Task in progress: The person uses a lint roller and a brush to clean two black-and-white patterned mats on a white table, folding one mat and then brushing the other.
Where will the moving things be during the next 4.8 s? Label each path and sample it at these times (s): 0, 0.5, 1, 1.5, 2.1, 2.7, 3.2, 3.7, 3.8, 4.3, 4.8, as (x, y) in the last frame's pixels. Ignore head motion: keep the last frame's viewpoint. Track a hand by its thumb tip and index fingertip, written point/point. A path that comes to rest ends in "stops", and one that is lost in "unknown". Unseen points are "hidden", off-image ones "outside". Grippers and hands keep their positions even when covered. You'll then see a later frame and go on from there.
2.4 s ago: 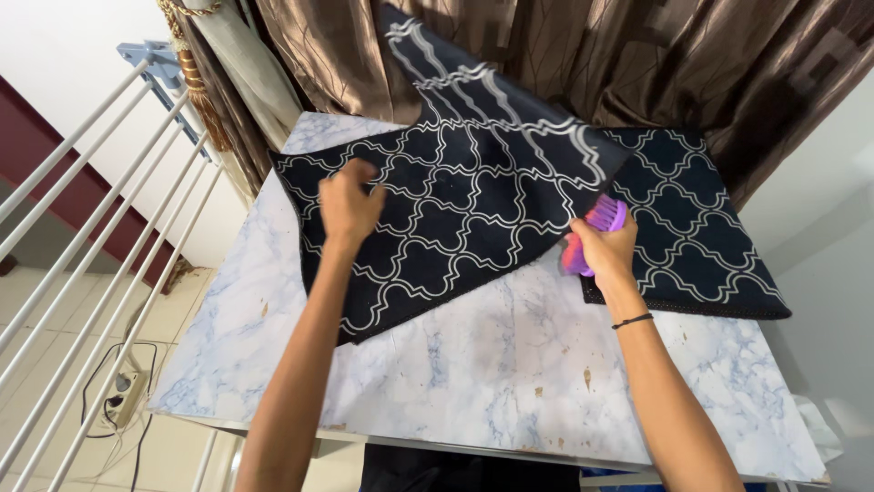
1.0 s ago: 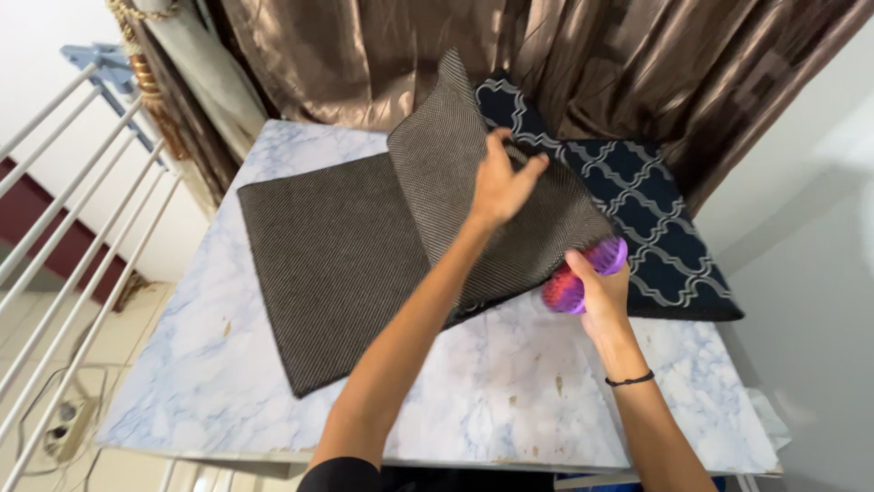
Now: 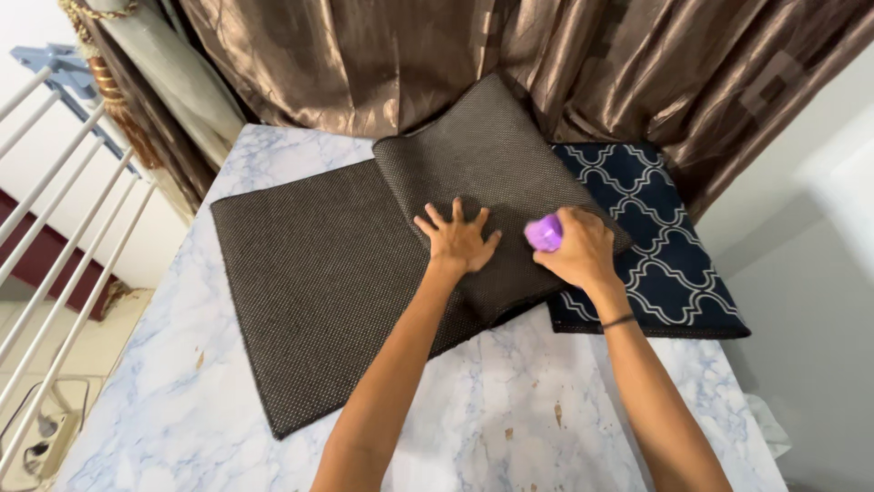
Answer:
long black mat with white trellis pattern: (410, 253) (410, 243) (414, 236) (337, 253) (424, 262) (417, 269) (421, 255) (447, 227) (457, 231) (489, 263) (521, 288)
purple scrub brush with pink bristles: (549, 232) (575, 214) (534, 177) (482, 222) (568, 233) (629, 241) (599, 360) (644, 266) (662, 243) (671, 254) (705, 264)
left hand: (499, 232)/(480, 206) (480, 236)/(465, 207) (487, 251)/(469, 221) (436, 245)/(417, 212) (457, 413)/(459, 369) (431, 375)/(460, 302) (438, 335)/(445, 311) (456, 361)/(459, 350) (459, 384)/(465, 378) (390, 311)/(392, 307) (418, 222)/(415, 215)
right hand: (537, 253)/(560, 211) (551, 212)/(563, 208) (524, 189)/(541, 165) (480, 221)/(480, 207) (566, 214)/(566, 222) (608, 239)/(628, 224) (577, 361)/(566, 331) (621, 246)/(629, 231) (644, 221)/(655, 211) (653, 234)/(672, 223) (690, 244)/(720, 239)

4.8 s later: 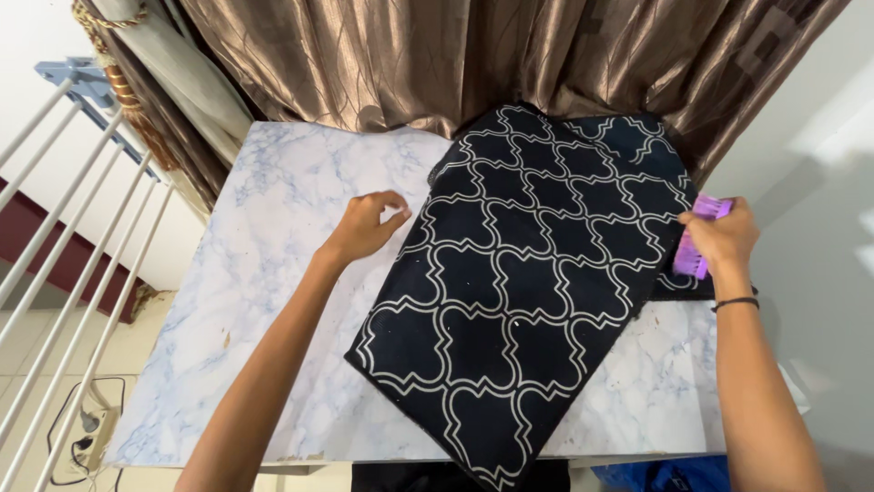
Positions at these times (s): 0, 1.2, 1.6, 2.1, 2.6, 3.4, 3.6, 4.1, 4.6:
long black mat with white trellis pattern: (519, 273) (509, 276) (460, 253) (410, 274) (406, 282) (413, 273) (416, 270) (416, 270) (424, 265)
purple scrub brush with pink bristles: (701, 236) (677, 190) (626, 144) (545, 233) (544, 239) (552, 232) (571, 233) (534, 231) (518, 243)
left hand: (407, 213)/(404, 207) (390, 201)/(395, 122) (320, 203)/(302, 102) (308, 251)/(265, 233) (317, 216)/(292, 181) (399, 273)/(394, 216) (429, 276)/(427, 222) (431, 267)/(443, 238) (385, 255)/(378, 220)
right hand: (684, 217)/(714, 211) (664, 177)/(671, 159) (600, 148)/(608, 129) (512, 225)/(523, 210) (513, 239)/(525, 215) (522, 228)/(536, 206) (544, 218)/(555, 200) (512, 213)/(516, 191) (501, 219)/(500, 221)

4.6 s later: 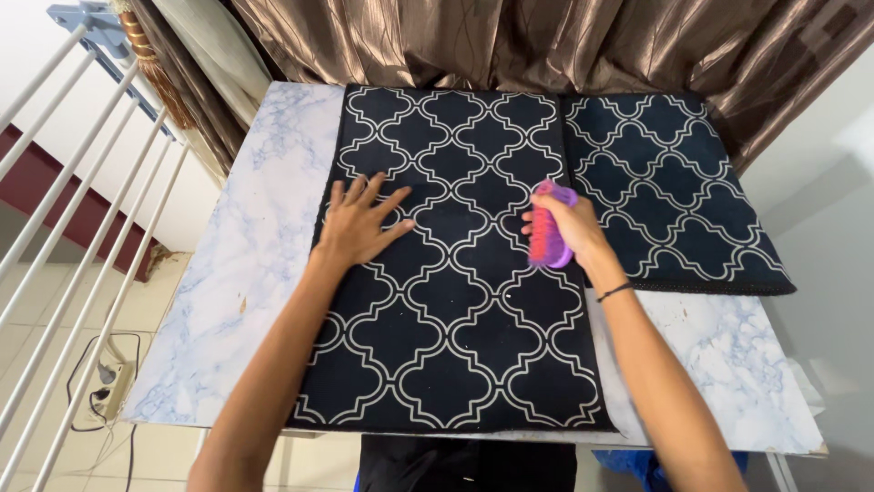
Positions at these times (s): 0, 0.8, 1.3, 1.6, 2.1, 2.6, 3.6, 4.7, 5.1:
long black mat with white trellis pattern: (451, 239) (464, 224) (453, 222) (443, 226) (445, 226) (438, 233) (440, 231) (436, 227) (431, 228)
purple scrub brush with pink bristles: (550, 224) (564, 205) (580, 215) (543, 195) (522, 230) (523, 274) (509, 214) (511, 244) (547, 261)
left hand: (412, 225)/(406, 189) (432, 208)/(436, 178) (499, 222)/(508, 193) (491, 217)/(498, 189) (494, 208)/(492, 183) (489, 224)/(494, 198) (481, 209)/(478, 186) stops
right hand: (535, 198)/(533, 201) (548, 180)/(552, 189) (579, 180)/(585, 168) (533, 215)/(545, 171) (503, 238)/(536, 228) (503, 287)/(532, 271) (491, 226)/(519, 213) (493, 258)/(513, 234) (525, 283)/(537, 243)

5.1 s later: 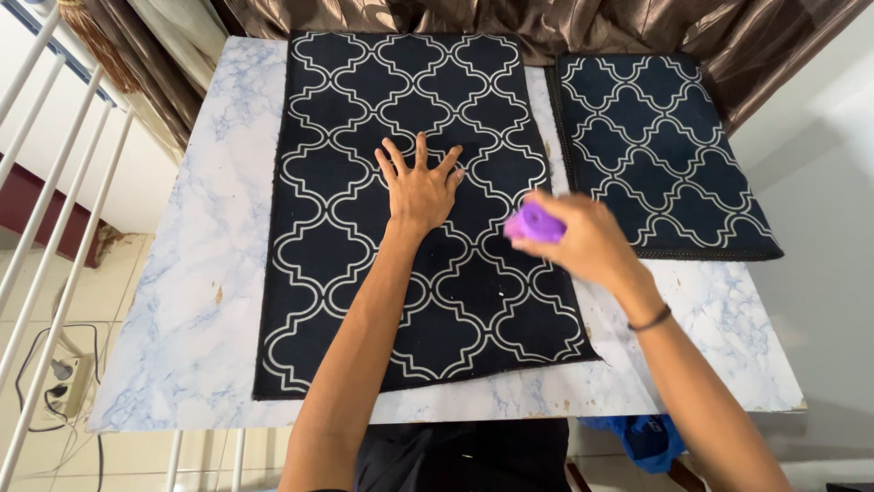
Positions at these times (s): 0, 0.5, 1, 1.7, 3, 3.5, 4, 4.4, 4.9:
purple scrub brush with pink bristles: (535, 225) (514, 242) (519, 206) (550, 275) (467, 201) (508, 220) (501, 269) (506, 228) (557, 321)
left hand: (461, 173)/(457, 148) (462, 175)/(457, 149) (458, 176)/(455, 150) (453, 177)/(451, 154) (444, 172)/(441, 154) (444, 172)/(441, 153) (455, 181)/(442, 151) stops
right hand: (515, 249)/(525, 208) (500, 257)/(503, 226) (503, 230)/(508, 184) (531, 298)/(532, 259) (462, 220)/(454, 180) (505, 241)/(496, 196) (500, 292)/(484, 252) (502, 251)/(492, 209) (559, 345)/(531, 296)

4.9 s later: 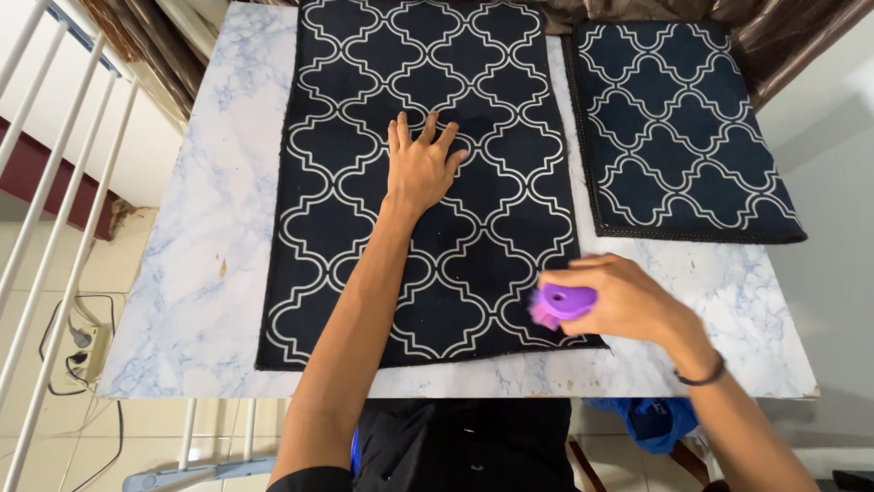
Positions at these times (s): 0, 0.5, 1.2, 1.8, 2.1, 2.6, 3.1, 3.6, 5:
long black mat with white trellis pattern: (425, 171) (418, 173) (421, 168) (423, 172) (422, 147) (417, 152) (418, 152) (414, 154) (436, 173)
purple scrub brush with pink bristles: (563, 302) (529, 260) (519, 265) (599, 290) (542, 212) (526, 289) (498, 230) (535, 346) (567, 278)
left hand: (463, 153)/(451, 124) (473, 160)/(447, 124) (473, 155)/(449, 120) (485, 188)/(463, 142) (483, 193)/(464, 142) (475, 181)/(462, 136) (472, 181)/(460, 138) (465, 177)/(460, 139) (433, 165)/(449, 139)
right hand: (564, 327)/(537, 276) (529, 283)/(513, 234) (520, 286)/(500, 241) (585, 314)/(583, 260) (524, 233)/(528, 183) (519, 316)/(507, 265) (487, 254)/(482, 199) (533, 373)/(512, 323) (560, 295)/(553, 254)

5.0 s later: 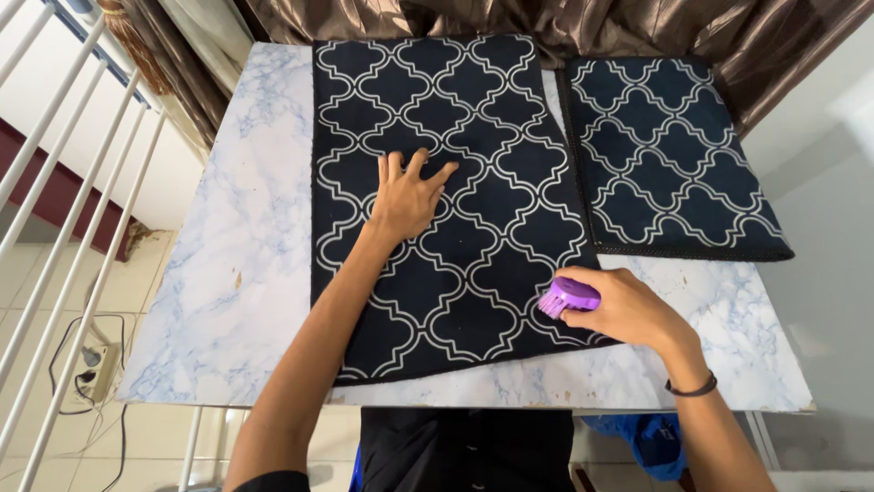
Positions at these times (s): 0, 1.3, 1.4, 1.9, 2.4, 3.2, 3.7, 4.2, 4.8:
purple scrub brush with pink bristles: (569, 297) (470, 180) (471, 197) (503, 209) (470, 289) (481, 339) (455, 233) (540, 328) (542, 339)
right hand: (562, 313)/(556, 273) (459, 200)/(463, 161) (462, 214)/(462, 179) (495, 234)/(491, 194) (468, 312)/(455, 267) (481, 361)/(460, 322) (451, 255)/(444, 210) (533, 357)/(515, 301) (540, 364)/(523, 312)

